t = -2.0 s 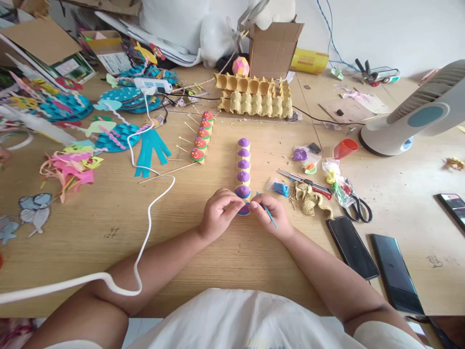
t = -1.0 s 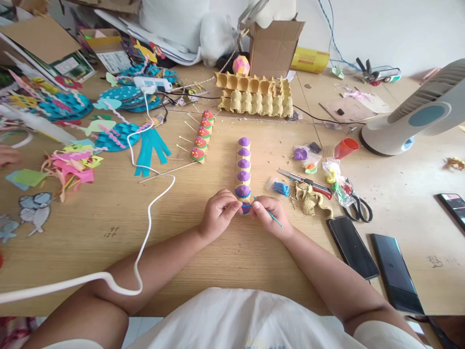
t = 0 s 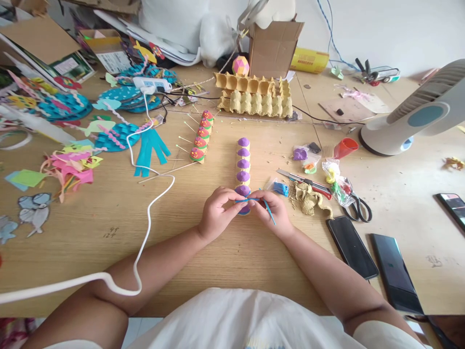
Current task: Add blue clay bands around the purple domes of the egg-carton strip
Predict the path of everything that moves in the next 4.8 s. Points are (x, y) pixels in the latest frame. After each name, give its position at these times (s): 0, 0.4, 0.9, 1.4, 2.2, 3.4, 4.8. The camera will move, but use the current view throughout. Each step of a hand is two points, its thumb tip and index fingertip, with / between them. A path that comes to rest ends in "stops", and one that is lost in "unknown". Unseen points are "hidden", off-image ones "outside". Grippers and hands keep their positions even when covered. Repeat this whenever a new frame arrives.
thin blue sculpting tool: (270, 211) (271, 211) (270, 211) (270, 206) (267, 196) (268, 187) (263, 190)
blue clay band: (242, 201) (243, 201) (244, 199) (244, 194) (243, 185) (243, 178) (243, 182)
left hand: (245, 203)/(243, 201) (246, 202)/(243, 201) (246, 202)/(245, 197) (241, 195)/(241, 192) (239, 185)/(239, 182) (236, 178)/(241, 174) (237, 182)/(239, 181)
right hand: (249, 202)/(247, 201) (251, 201)/(248, 203) (249, 202)/(250, 204) (249, 200)/(249, 193) (248, 188)/(248, 191) (247, 178)/(248, 181) (249, 184)/(248, 184)

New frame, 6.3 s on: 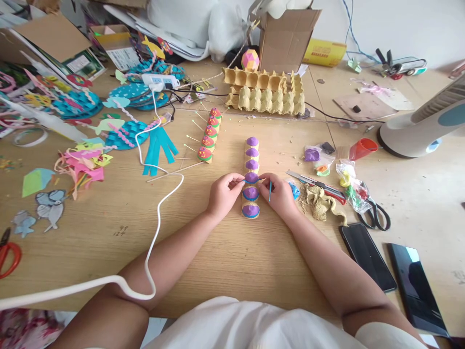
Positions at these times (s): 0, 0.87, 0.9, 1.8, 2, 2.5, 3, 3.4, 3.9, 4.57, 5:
left hand: (243, 182)/(244, 180) (244, 183)/(245, 180) (244, 182)/(245, 180) (234, 187)/(238, 183) (234, 189)/(240, 185) (237, 187)/(240, 182) stops
right hand: (259, 185)/(257, 180) (259, 183)/(258, 182) (259, 183)/(258, 181) (269, 189)/(264, 185) (267, 189)/(261, 187) stops

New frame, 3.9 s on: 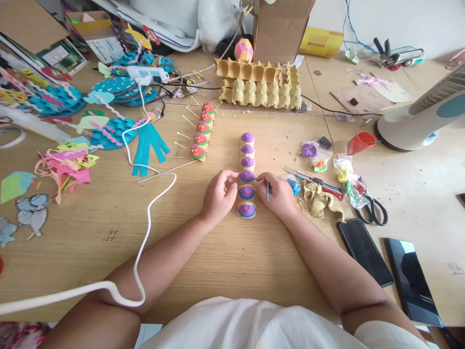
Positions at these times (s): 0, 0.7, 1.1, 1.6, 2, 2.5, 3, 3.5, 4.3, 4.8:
thin blue sculpting tool: (267, 191) (267, 188) (266, 189) (267, 189) (269, 198) (260, 211) (257, 214) (257, 213) (268, 197) (275, 191)
right hand: (262, 185)/(256, 182) (261, 184)/(256, 179) (261, 184)/(255, 179) (261, 183)/(256, 178) (262, 188)/(254, 176) (260, 197)/(257, 177) (261, 199)/(255, 176) (261, 197)/(256, 179) (258, 187)/(254, 183) (254, 184)/(253, 186)

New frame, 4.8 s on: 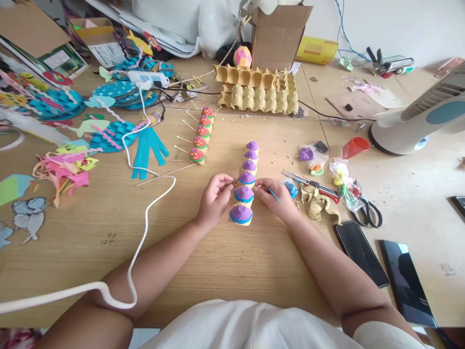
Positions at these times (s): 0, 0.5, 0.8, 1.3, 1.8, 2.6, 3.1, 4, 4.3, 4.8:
thin blue sculpting tool: (273, 194) (277, 194) (273, 195) (272, 183) (271, 193) (269, 184) stops
left hand: (234, 185)/(231, 181) (239, 184)/(245, 187) (240, 187)/(245, 187) stops
right hand: (253, 187)/(251, 189) (255, 191)/(253, 189) (251, 194)/(249, 193) (267, 183)/(262, 181) (257, 190)/(260, 187) (259, 185)/(261, 187) stops

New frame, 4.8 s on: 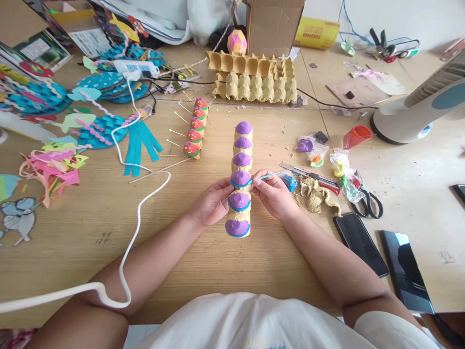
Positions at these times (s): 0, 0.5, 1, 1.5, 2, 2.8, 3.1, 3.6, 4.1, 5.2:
egg-carton strip with purple domes: (240, 175) (241, 176) (242, 177) (243, 177) (243, 177) (242, 177) (242, 176) (239, 181) (243, 185) (244, 183)
thin blue sculpting tool: (267, 176) (267, 176) (268, 176) (268, 177) (268, 177) (269, 177) (268, 177) (272, 175) (262, 185) (261, 182)
blue clay band: (240, 186) (241, 187) (241, 187) (242, 187) (242, 189) (241, 188) (242, 188) (240, 188) (244, 195) (246, 195)
left hand: (236, 186)/(239, 180) (236, 185)/(240, 180) (236, 186)/(241, 181) (238, 186)/(241, 183) (238, 187)/(242, 185) (236, 186)/(241, 184) (236, 185)/(240, 181) (236, 187)/(239, 185) (241, 193)/(239, 200) (243, 197)/(244, 200)
right hand: (254, 180)/(256, 181) (257, 178)/(258, 181) (256, 179)/(258, 181) (256, 180)/(258, 182) (259, 179)/(259, 181) (260, 181)/(260, 181) (258, 181)/(259, 182) (259, 178)/(263, 179) (245, 192)/(249, 192) (246, 189)/(249, 190)

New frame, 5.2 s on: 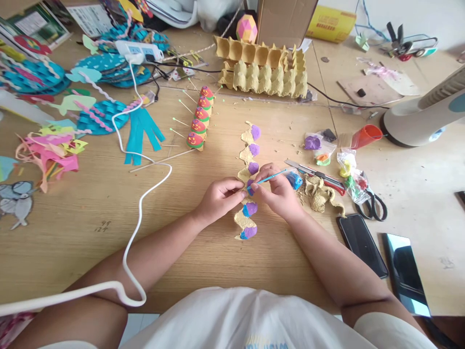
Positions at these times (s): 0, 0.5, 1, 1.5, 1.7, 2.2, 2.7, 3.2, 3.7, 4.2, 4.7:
thin blue sculpting tool: (267, 178) (268, 178) (277, 176) (269, 183) stops
right hand: (251, 184)/(254, 185) (252, 183)/(257, 185) (258, 180)/(264, 182) (252, 184)/(258, 187) (253, 184)/(257, 185) (254, 181)/(259, 184) stops

